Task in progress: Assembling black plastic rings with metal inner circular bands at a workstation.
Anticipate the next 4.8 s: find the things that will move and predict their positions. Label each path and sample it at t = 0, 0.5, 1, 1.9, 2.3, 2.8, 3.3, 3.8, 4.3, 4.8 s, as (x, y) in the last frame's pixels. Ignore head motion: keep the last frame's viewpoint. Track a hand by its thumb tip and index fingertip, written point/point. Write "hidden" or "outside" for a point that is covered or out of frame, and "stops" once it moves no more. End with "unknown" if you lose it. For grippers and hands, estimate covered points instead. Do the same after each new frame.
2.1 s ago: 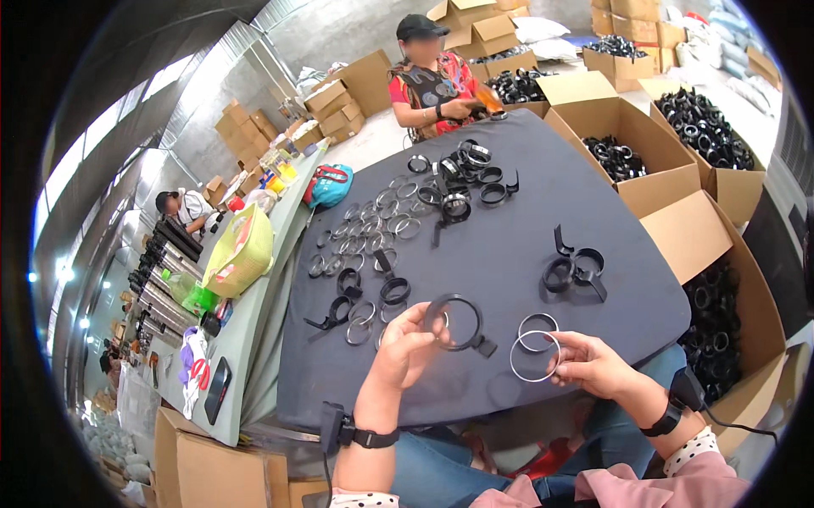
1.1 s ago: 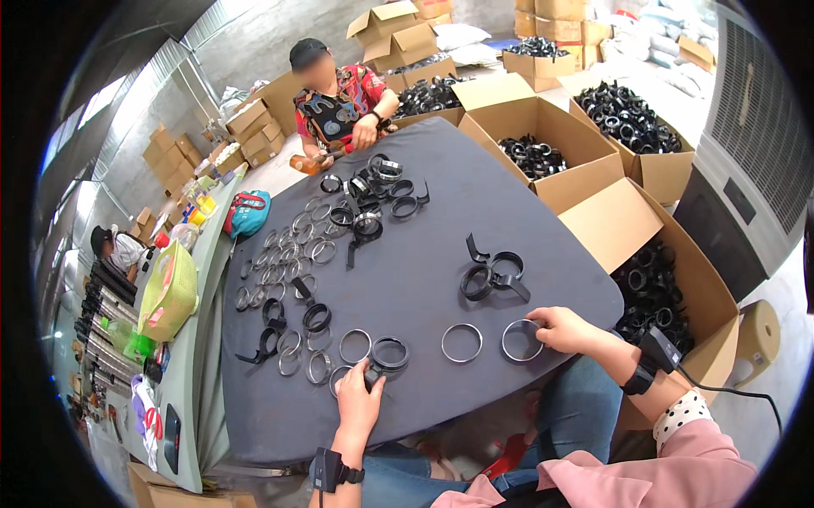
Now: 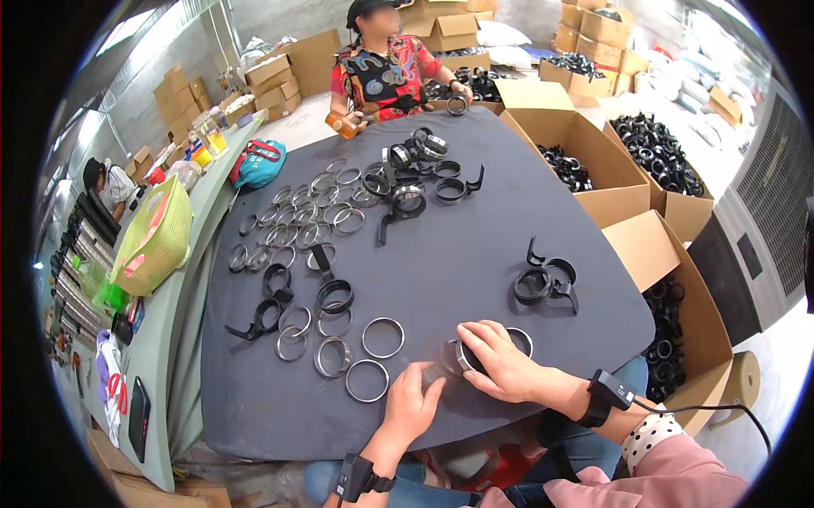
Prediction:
black plastic ring with tab: (459, 357) (451, 354) (487, 375) (668, 350) (649, 354) hidden hidden hidden hidden hidden
silver metal band: (472, 356) (541, 336) (565, 334) stops
black plastic ring with tab: (532, 286) (532, 286) (532, 286) (570, 308) hidden hidden hidden hidden hidden hidden
black plastic ring with tab: (558, 273) (558, 273) (558, 273) (558, 273) (558, 273) (563, 284) (592, 317) (536, 294) (412, 246) (432, 265)
left hand: (442, 379)/(429, 365) (431, 382)/(419, 365) (468, 394)/(459, 370) (562, 345)/(572, 325) (592, 338)/(593, 313) (564, 291)/(558, 283) (593, 319)/(589, 317) (543, 260)/(530, 288) (422, 258)/(418, 232) (444, 264)/(437, 249)
right hand: (469, 377)/(461, 331) (530, 352)/(527, 309) (508, 402)/(504, 365) (679, 371)/(686, 364) (654, 370)/(652, 351) (689, 499)/(688, 499) outside outside outside outside

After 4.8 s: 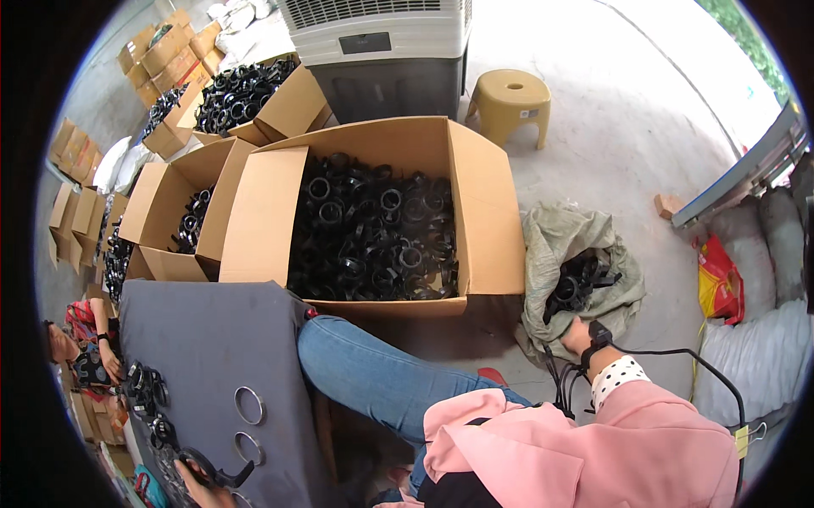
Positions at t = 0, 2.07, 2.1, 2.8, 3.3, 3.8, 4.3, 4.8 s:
silver metal band: (248, 450) (233, 505) (236, 505) (261, 498) (263, 495) (262, 492) hidden hidden
black plastic ring with tab: (197, 467) (261, 498) (262, 499) (266, 500) (265, 499) (264, 496) hidden hidden
left hand: (193, 466)/(186, 460) (283, 499)/(252, 493) (283, 498)/(253, 494) (284, 498)/(279, 500) (286, 496)/(282, 498) (285, 495)/(279, 498) outside outside
right hand: (564, 337)/(566, 320) (247, 485)/(227, 504) (251, 486)/(225, 503) (281, 494)/(246, 492) (284, 493)/(250, 491) (283, 491)/(250, 487) (205, 477)/(185, 474) (216, 501)/(219, 500)

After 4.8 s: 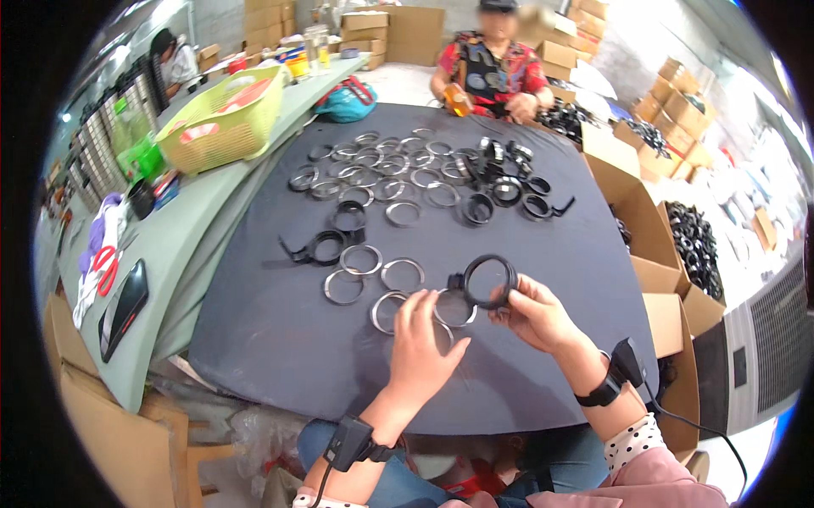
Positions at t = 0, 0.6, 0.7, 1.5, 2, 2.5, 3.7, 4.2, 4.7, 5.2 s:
silver metal band: hidden (604, 366) (602, 368) (553, 371) (529, 369) (517, 370) hidden hidden hidden hidden
black plastic ring with tab: (490, 281) (516, 370) (512, 373) (509, 371) (507, 372) (508, 374) hidden hidden hidden hidden
black plastic ring with tab: (348, 217) (348, 217) (348, 217) (348, 217) (348, 217) (348, 217) (385, 246) (487, 316) (517, 381) (505, 370)
silver metal band: (454, 307) (454, 307) (454, 307) (454, 307) (454, 307) (454, 307) (454, 307) (454, 307) (453, 301) (551, 339)
left hand: (465, 342)/(438, 295) (493, 389)/(485, 376) (486, 386)/(481, 374) (484, 386)/(481, 370) (486, 391)/(482, 374) (487, 397)/(484, 381) (434, 321)/(421, 298) (490, 359)/(489, 340) (499, 396)/(496, 394) (502, 394)/(485, 371)
right hand: (506, 295)/(497, 294) (584, 375)/(593, 358) (589, 378)/(607, 352) (524, 395)/(549, 346) (505, 391)/(517, 348) (500, 397)/(510, 353) (402, 253)/(401, 248) (501, 343)/(496, 336) (453, 326)/(457, 276) (551, 366)/(546, 312)

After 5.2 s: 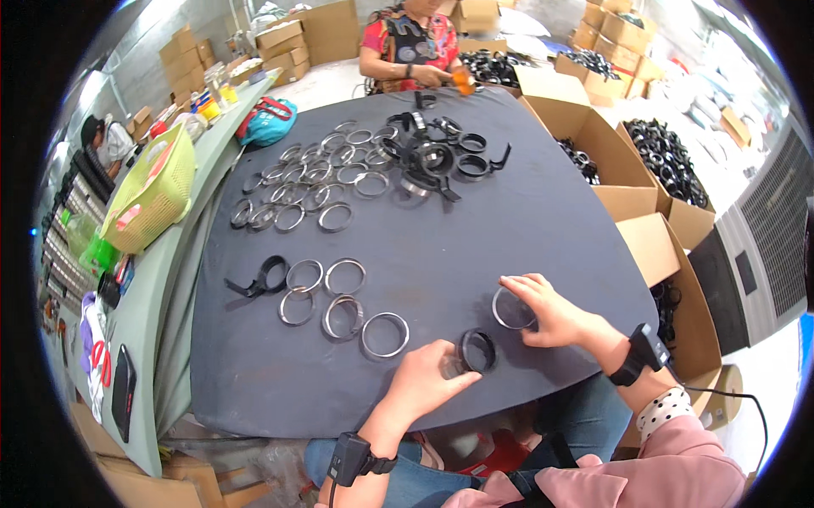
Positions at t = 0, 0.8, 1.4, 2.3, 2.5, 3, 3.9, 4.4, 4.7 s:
black plastic ring with tab: (476, 351) (469, 347) (464, 351) (465, 349) (463, 266) hidden hidden hidden hidden
black plastic ring with tab: (272, 274) (272, 274) (272, 274) (272, 274) (272, 274) (281, 274) (458, 347) (475, 375) (474, 367)
silver metal band: (514, 307) (493, 326) (477, 341) (470, 345) (474, 265) hidden hidden hidden hidden
silver metal band: (304, 274) (304, 274) (304, 274) (304, 274) (304, 274) (369, 291) (505, 317) (535, 296) (510, 290)
left hand: (477, 378)/(456, 357) (460, 376)/(439, 357) (459, 371)/(447, 359) (464, 368)/(452, 348) (432, 339)/(401, 305) (421, 340)/(411, 327) (445, 345)/(435, 329) (470, 358)/(459, 354) (468, 349)/(455, 351)
right hand: (526, 333)/(503, 280) (521, 338)/(510, 301) (478, 371)/(462, 321) (469, 370)/(460, 323) (479, 288)/(476, 243) (303, 285)/(296, 278) (481, 329)/(472, 333) (523, 291)/(519, 289) (520, 322)/(519, 295)

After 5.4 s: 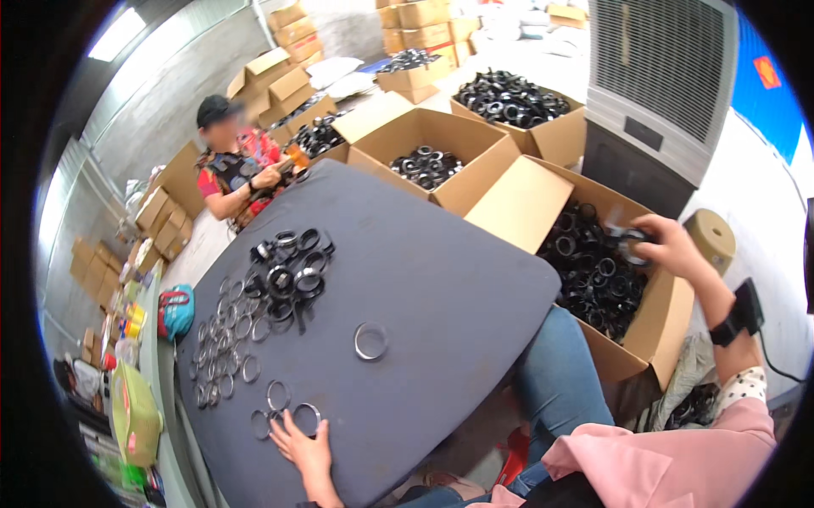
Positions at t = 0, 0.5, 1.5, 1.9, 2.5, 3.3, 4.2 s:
left hand: (324, 425)/(283, 411) (261, 363)/(237, 354) (541, 276)/(534, 250) (565, 269)/(537, 267) (537, 278)/(506, 284) (562, 281)/(549, 302) (542, 292)/(524, 306)
right hand: (642, 255)/(636, 233) (707, 403)/(714, 394) (614, 272)/(626, 265) (621, 276)/(635, 282) (602, 293)/(607, 303) (591, 287)/(597, 295) (585, 287)/(584, 299)

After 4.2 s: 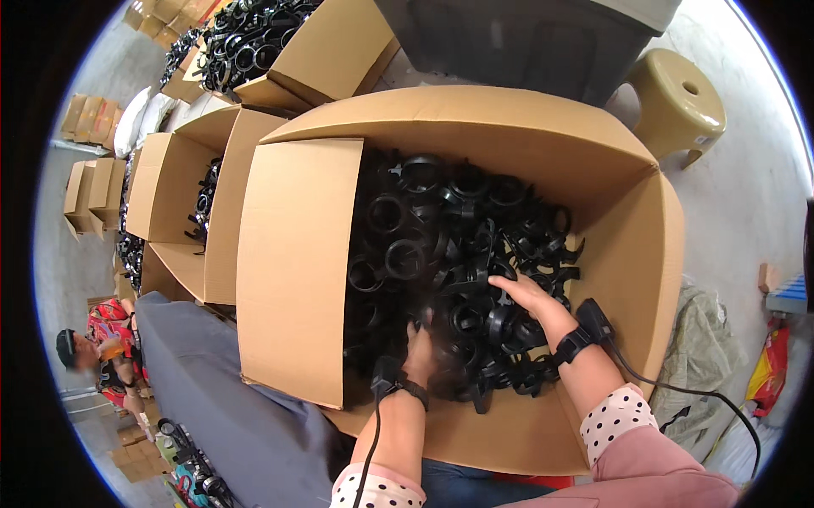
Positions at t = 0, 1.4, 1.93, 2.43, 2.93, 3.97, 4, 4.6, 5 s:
bunch of black plastic rings: (473, 324) (479, 324) (466, 334) (495, 329) outside outside outside outside outside
left hand: (429, 309)/(421, 317) (439, 306)/(437, 310) (440, 332)/(439, 319) (472, 315)/(454, 267) outside/(163, 493) outside outside outside outside
right hand: (492, 276)/(501, 271) (491, 300)/(492, 285) (466, 334)/(467, 325) (510, 332)/(508, 306) outside/(183, 488) outside outside outside outside

